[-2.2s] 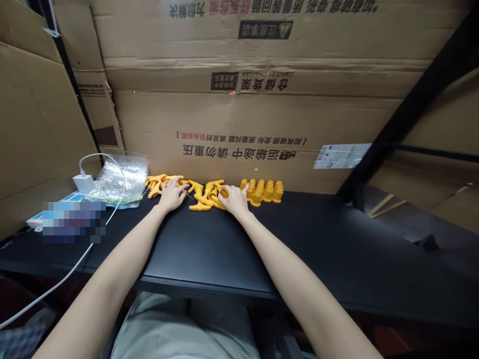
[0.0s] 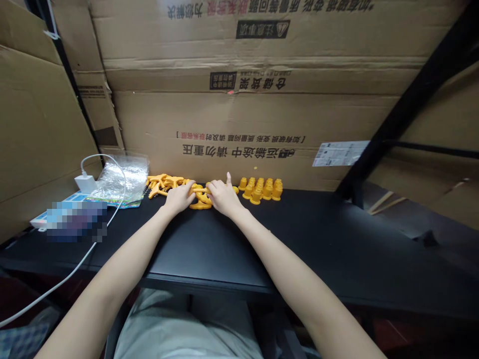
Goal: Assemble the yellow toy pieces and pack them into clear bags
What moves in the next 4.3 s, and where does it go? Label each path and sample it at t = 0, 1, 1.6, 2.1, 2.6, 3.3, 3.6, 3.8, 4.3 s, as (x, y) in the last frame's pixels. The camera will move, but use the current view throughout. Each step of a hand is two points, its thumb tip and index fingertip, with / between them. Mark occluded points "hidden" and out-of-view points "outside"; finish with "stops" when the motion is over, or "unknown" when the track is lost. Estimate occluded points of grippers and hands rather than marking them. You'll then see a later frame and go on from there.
yellow T-shaped corkscrew handle: (195, 188) (194, 188) (185, 186) (169, 182) (170, 179) hidden hidden hidden hidden
yellow corkscrew cap: (210, 189) (211, 189) (220, 185) (219, 191) (219, 191) (271, 200) (270, 199) stops
left hand: (193, 192)/(194, 182) (193, 193)/(192, 179) (189, 191)/(189, 179) (171, 184)/(173, 178) (176, 190)/(179, 177) (179, 189)/(177, 178) (182, 191)/(181, 179) stops
right hand: (208, 192)/(206, 191) (210, 192)/(206, 190) (221, 186)/(214, 184) (218, 189)/(214, 186) (218, 190)/(215, 186) (273, 196)/(274, 192) (270, 195)/(268, 193) (264, 184)/(262, 181) (227, 196)/(222, 195)

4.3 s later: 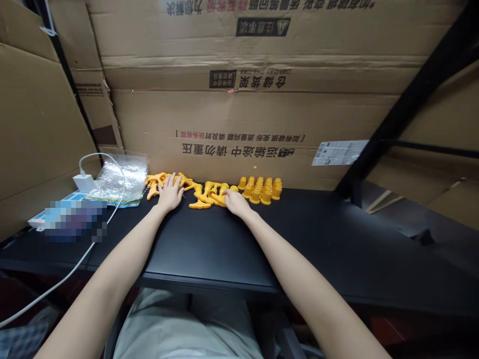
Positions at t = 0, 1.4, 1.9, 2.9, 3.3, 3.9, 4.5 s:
yellow T-shaped corkscrew handle: (224, 197) (195, 188) (187, 183) (161, 178) (160, 180) hidden hidden
yellow corkscrew cap: (233, 189) (215, 188) (232, 180) (278, 196) stops
left hand: (182, 188)/(181, 176) (197, 193)/(197, 184) (188, 187)/(187, 180) (172, 186)/(169, 177) (171, 186)/(169, 180) (179, 186)/(177, 176) (184, 199)/(192, 199)
right hand: (227, 195)/(222, 194) (214, 192)/(209, 186) (231, 182)/(229, 179) (281, 194)/(283, 193) (279, 192)/(279, 194) (240, 185)/(235, 178) (212, 201)/(204, 195)

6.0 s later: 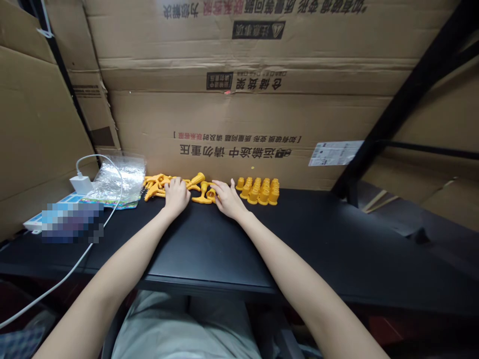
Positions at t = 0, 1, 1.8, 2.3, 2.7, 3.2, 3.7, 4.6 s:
yellow T-shaped corkscrew handle: (189, 184) (194, 190) (187, 196) (191, 198) (189, 197) (187, 191) (181, 182) (168, 176)
yellow corkscrew cap: (199, 177) (215, 190) (209, 191) (211, 188) (212, 192) (236, 180) (246, 200) hidden
left hand: (186, 190)/(186, 187) (197, 193)/(199, 187) (194, 197)/(193, 197) (200, 197)/(192, 198) (197, 196)/(187, 198) (191, 190)/(188, 194) (189, 178)/(186, 184) (178, 188)/(175, 174)
right hand: (217, 196)/(209, 187) (211, 192)/(212, 189) (209, 196)/(205, 191) (214, 188)/(209, 191) (212, 194)/(207, 190) (234, 179)/(233, 178) (245, 196)/(250, 188) (230, 189)/(235, 185)

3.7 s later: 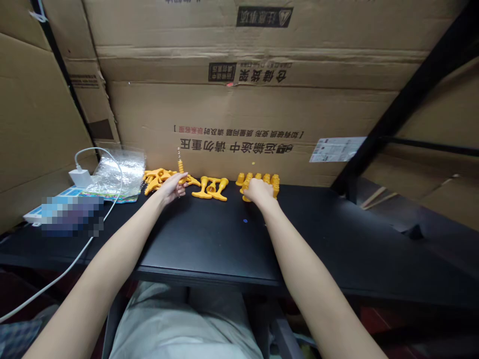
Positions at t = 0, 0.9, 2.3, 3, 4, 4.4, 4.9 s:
yellow T-shaped corkscrew handle: (181, 177) (167, 171) hidden hidden hidden hidden hidden
yellow T-shaped corkscrew handle: (202, 194) (202, 194) (196, 186) (198, 184) (195, 187) (192, 191) (194, 185)
yellow corkscrew cap: (204, 182) (204, 182) (201, 172) (211, 185) (213, 188) stops
left hand: (189, 172)/(186, 178) (178, 183)/(175, 169) (198, 186)/(196, 187) (195, 187)/(201, 185) (193, 191)/(198, 184) (193, 195)/(193, 188) (191, 190)/(195, 182)
right hand: (245, 191)/(250, 183) (231, 183)/(235, 180) (199, 195)/(196, 198) (210, 186)/(207, 186) (213, 192)/(211, 190) (211, 190)/(209, 190) (207, 192)/(204, 186)

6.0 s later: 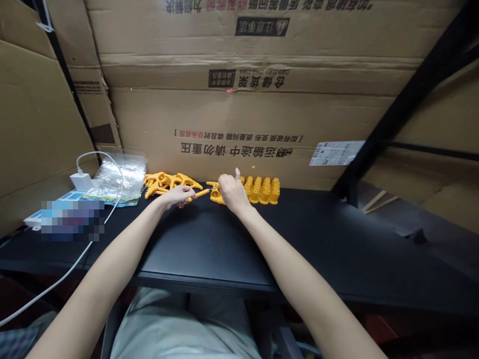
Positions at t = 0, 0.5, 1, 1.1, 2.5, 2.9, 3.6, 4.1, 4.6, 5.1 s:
yellow T-shaped corkscrew handle: (189, 198) (172, 176) (171, 178) hidden hidden hidden hidden hidden hidden hidden
yellow corkscrew cap: (221, 185) (228, 179) (266, 192) (264, 200) (253, 202) stops
yellow T-shaped corkscrew handle: (213, 184) (213, 184) (213, 184) (213, 184) (212, 185) (200, 183) (196, 187) (195, 187) (195, 187) (187, 182)
left hand: (196, 197)/(194, 198) (173, 182)/(176, 176) (176, 185)/(175, 176) (178, 185)/(176, 175) (188, 188)/(189, 179) (191, 188)/(195, 174) (196, 191)/(198, 178) (196, 192)/(196, 178) (197, 191)/(198, 180) (189, 185)/(194, 179)
right hand: (222, 184)/(216, 186) (226, 181)/(227, 179) (268, 188)/(270, 185) (266, 194)/(267, 191) (211, 196)/(213, 191) (216, 189)/(211, 186) (215, 189)/(211, 187) (214, 191)/(210, 189) (219, 186)/(214, 186) (211, 192)/(210, 190)

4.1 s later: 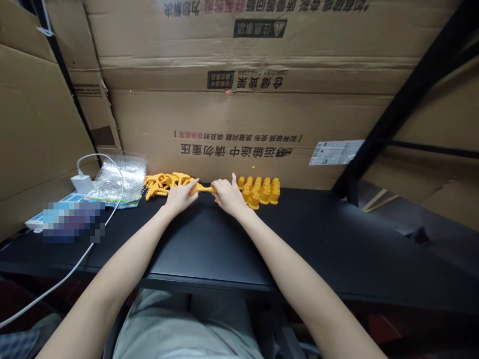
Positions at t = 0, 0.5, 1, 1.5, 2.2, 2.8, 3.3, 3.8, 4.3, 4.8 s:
yellow T-shaped corkscrew handle: (195, 187) (196, 188) (187, 183) (168, 183) hidden hidden hidden hidden hidden hidden
yellow corkscrew cap: (214, 189) (216, 189) (212, 191) (249, 174) (266, 202) stops
yellow corkscrew with cap: (223, 197) (223, 197) (223, 197) (223, 197) (223, 197) (224, 197) (215, 204) (206, 194) (203, 190) (204, 190)
left hand: (196, 193)/(197, 178) (197, 192)/(198, 181) (189, 186)/(194, 180) (173, 188)/(176, 178) (181, 188)/(179, 180) (181, 188)/(184, 183) (203, 197)/(206, 195) (204, 199)/(205, 186) (200, 195)/(200, 190) (195, 195)/(197, 188)
right hand: (214, 191)/(211, 189) (220, 187)/(215, 187) (212, 193)/(210, 190) (246, 173)/(249, 172) (268, 198)/(269, 193) (230, 197)/(221, 197) (219, 206)/(212, 204) (210, 194)/(210, 194) (212, 188)/(210, 191) (212, 192)/(208, 189)

